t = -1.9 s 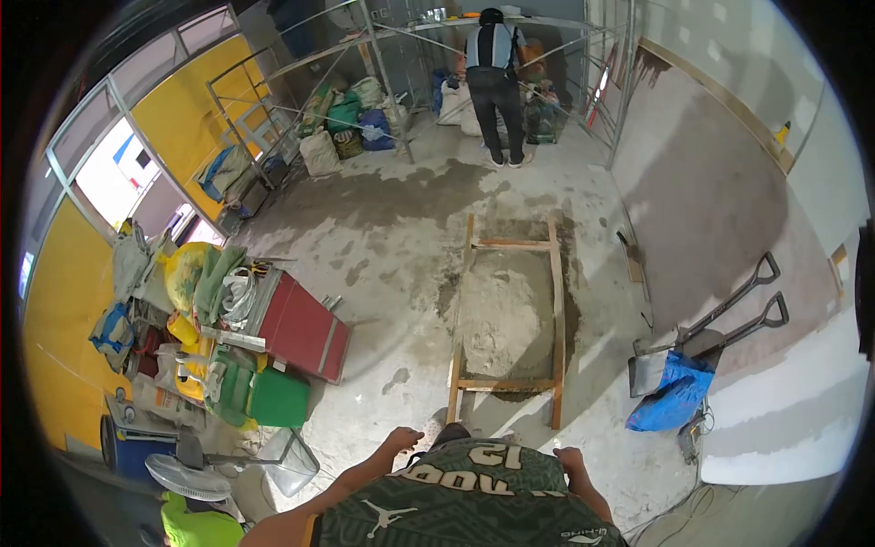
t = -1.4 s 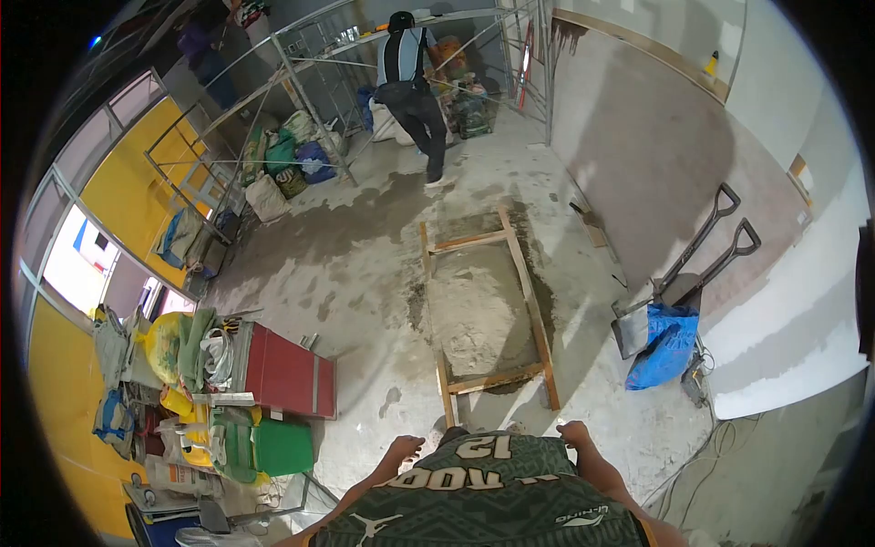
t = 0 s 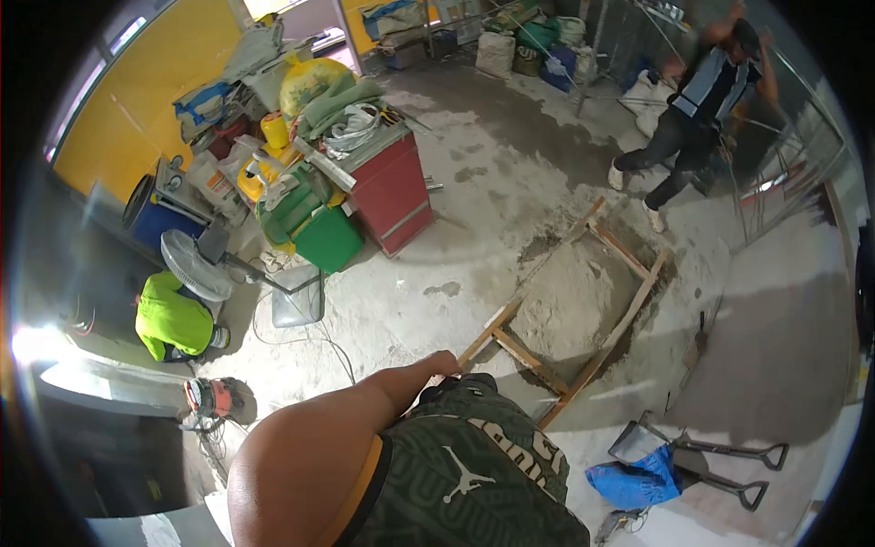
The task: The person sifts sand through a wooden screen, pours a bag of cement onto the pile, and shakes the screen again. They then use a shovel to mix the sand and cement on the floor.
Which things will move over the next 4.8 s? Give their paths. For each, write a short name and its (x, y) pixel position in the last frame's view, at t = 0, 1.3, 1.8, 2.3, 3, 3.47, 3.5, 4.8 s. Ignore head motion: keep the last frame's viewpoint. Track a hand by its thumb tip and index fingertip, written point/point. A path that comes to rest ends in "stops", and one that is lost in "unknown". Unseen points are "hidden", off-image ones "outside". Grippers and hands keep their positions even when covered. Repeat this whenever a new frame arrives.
left hand: (462, 368)/(451, 367) (448, 372)/(436, 383) (442, 358)/(442, 364) (483, 353)/(483, 337) (491, 336)/(485, 346) (485, 341)/(479, 346) (485, 338)/(480, 343) (473, 342)/(472, 351)
right hand: (542, 453)/(547, 453) (484, 414)/(481, 411) (521, 410)/(523, 413) (558, 403)/(553, 413) (567, 408)/(553, 416) (563, 420)/(548, 427) stops

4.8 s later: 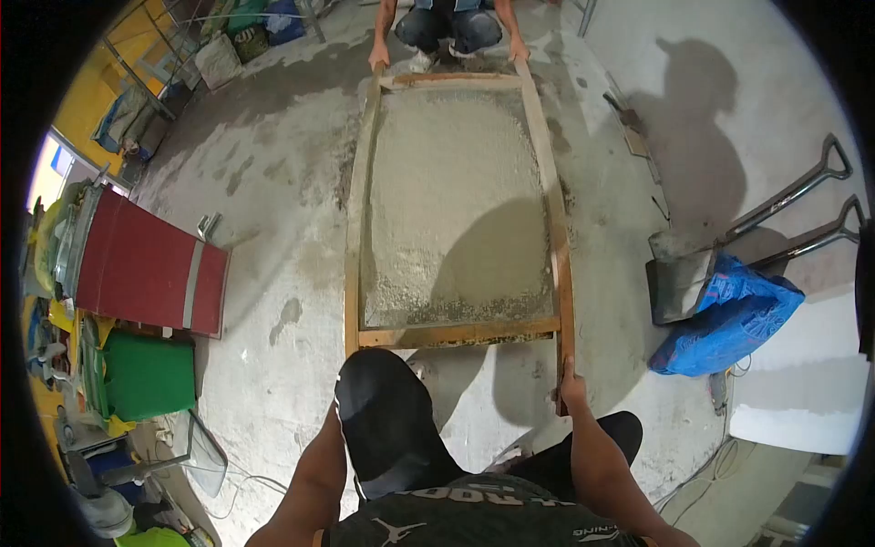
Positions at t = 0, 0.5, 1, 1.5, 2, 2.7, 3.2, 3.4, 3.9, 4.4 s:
wooden-framed sifting screen: (455, 202) (453, 167) (452, 126) (449, 131) (455, 163) (455, 148) (452, 190) (454, 136) (453, 176) (451, 211)
left hand: (347, 359)/(361, 370) (345, 315)/(358, 331) (335, 255)/(346, 279) (328, 266)/(339, 292) (331, 316)/(346, 332) (329, 287)/(339, 306) (329, 357)/(340, 372) (335, 265)/(343, 287) (323, 341)/(337, 363) (323, 381)/(339, 397)
right hand: (569, 351)/(558, 377) (570, 311)/(558, 340) (575, 256)/(563, 288) (575, 264)/(562, 294) (580, 324)/(566, 345) (579, 292)/(568, 322) (571, 363)/(561, 381) (571, 270)/(566, 296) (572, 348)/(567, 362) (550, 393)/(551, 397)

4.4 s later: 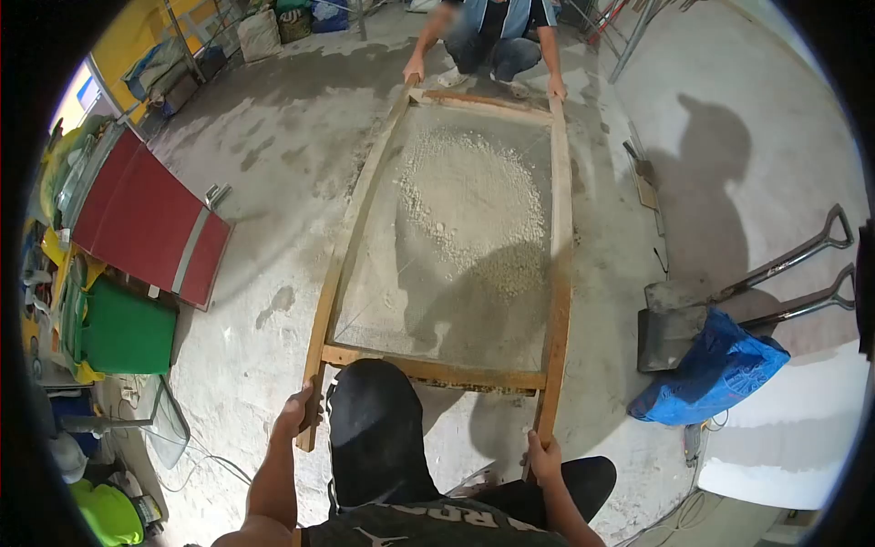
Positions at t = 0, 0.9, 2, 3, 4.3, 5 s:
wooden-framed sifting screen: (461, 230) (473, 160) (478, 217) (499, 147) (484, 162) (496, 163)
left hand: (308, 374)/(320, 393) (338, 250)/(341, 272) (315, 364)/(321, 372) (355, 209)/(353, 238) (338, 240)/(336, 270) (348, 245)/(348, 275)
right hand: (534, 421)/(533, 426) (561, 302)/(561, 324) (561, 414)/(561, 422) (591, 266)/(584, 292) (573, 301)/(570, 321) (581, 299)/(580, 318)

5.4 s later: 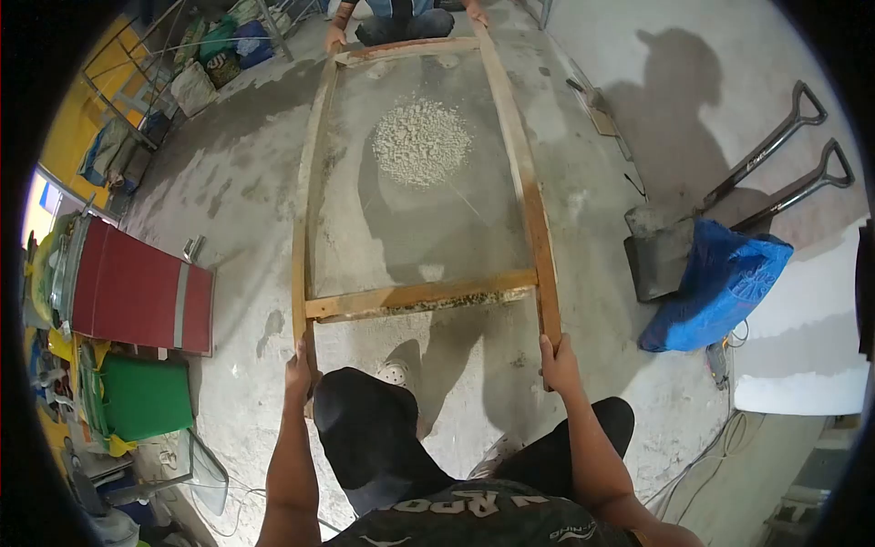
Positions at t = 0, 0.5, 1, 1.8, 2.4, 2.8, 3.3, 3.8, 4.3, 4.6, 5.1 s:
wooden-framed sifting screen: (416, 167) (412, 148) (397, 131) outside hidden hidden outside outside hidden hidden hidden
left hand: (300, 337)/(309, 356) (295, 339)/(286, 340) (266, 321)/(263, 316) (97, 319)/(104, 300) unknown
right hand: (545, 335)/(554, 342) (552, 316)/(560, 320) (541, 296)/(546, 296) (757, 342)/(752, 335) unknown

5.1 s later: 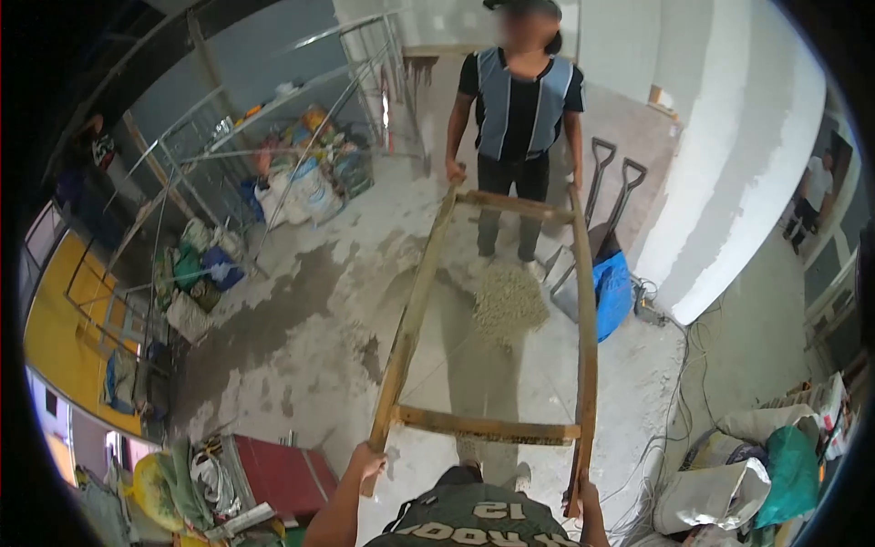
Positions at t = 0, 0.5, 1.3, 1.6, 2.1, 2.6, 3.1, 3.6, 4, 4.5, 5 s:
wooden-framed sifting screen: (500, 315) (475, 304) (463, 280) (456, 280) (462, 294) (454, 293) (451, 303) (450, 306) (459, 311) (456, 314) (428, 313)
left hand: (386, 453)/(383, 448) (348, 418)/(346, 413) (333, 363)/(333, 359) (332, 362)/(331, 359) (338, 375)/(337, 373) (336, 368)/(335, 367) (334, 380)/(335, 377) (333, 383)/(335, 379) (334, 387)/(332, 384) (337, 386)/(333, 388) (331, 381)/(329, 382)
right hand: (586, 466)/(571, 486) (533, 477)/(513, 491) (485, 449)/(466, 461) (482, 441)/(465, 456) (468, 445)/(467, 459) (459, 441)/(457, 454) (454, 457)/(453, 470) (450, 459)/(450, 470) (451, 464)/(447, 480) (454, 465)/(452, 479) (450, 450)/(448, 466)

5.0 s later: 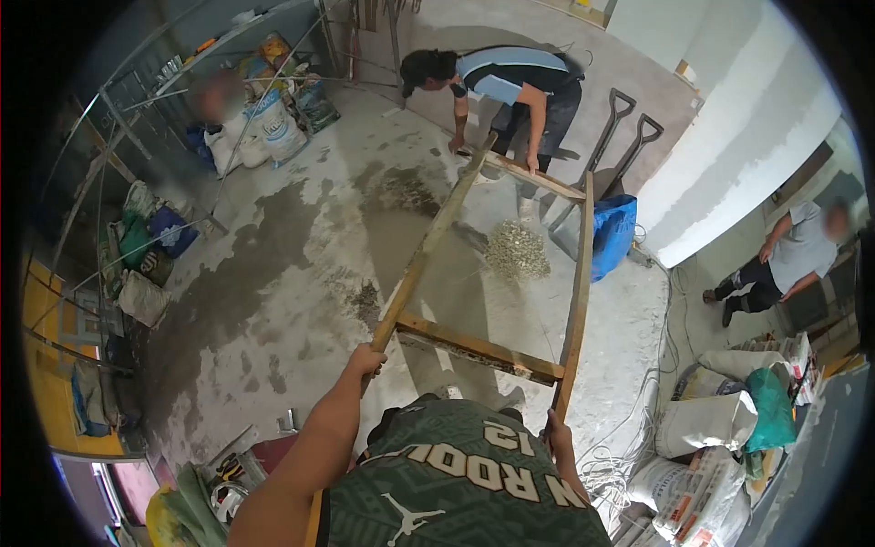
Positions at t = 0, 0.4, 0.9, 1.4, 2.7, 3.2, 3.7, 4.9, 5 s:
wooden-framed sifting screen: (509, 260) (513, 259) (516, 256) (542, 257) (534, 257) (556, 247) (586, 240) stops
left hand: (384, 355)/(380, 356) (386, 356)/(381, 356) (390, 356)/(386, 354) (401, 355)/(397, 353) (395, 358)/(392, 357) (419, 338)/(416, 338) (471, 346)/(468, 347) (457, 344)/(456, 349) (461, 348)/(458, 351)
right hand: (551, 407)/(546, 424) (563, 403)/(547, 424) (567, 404)/(552, 423) (577, 414)/(561, 430) (569, 410)/(553, 426) (588, 390)/(571, 408) (625, 373)/(612, 390) (617, 380)/(600, 399) (615, 382)/(598, 402)

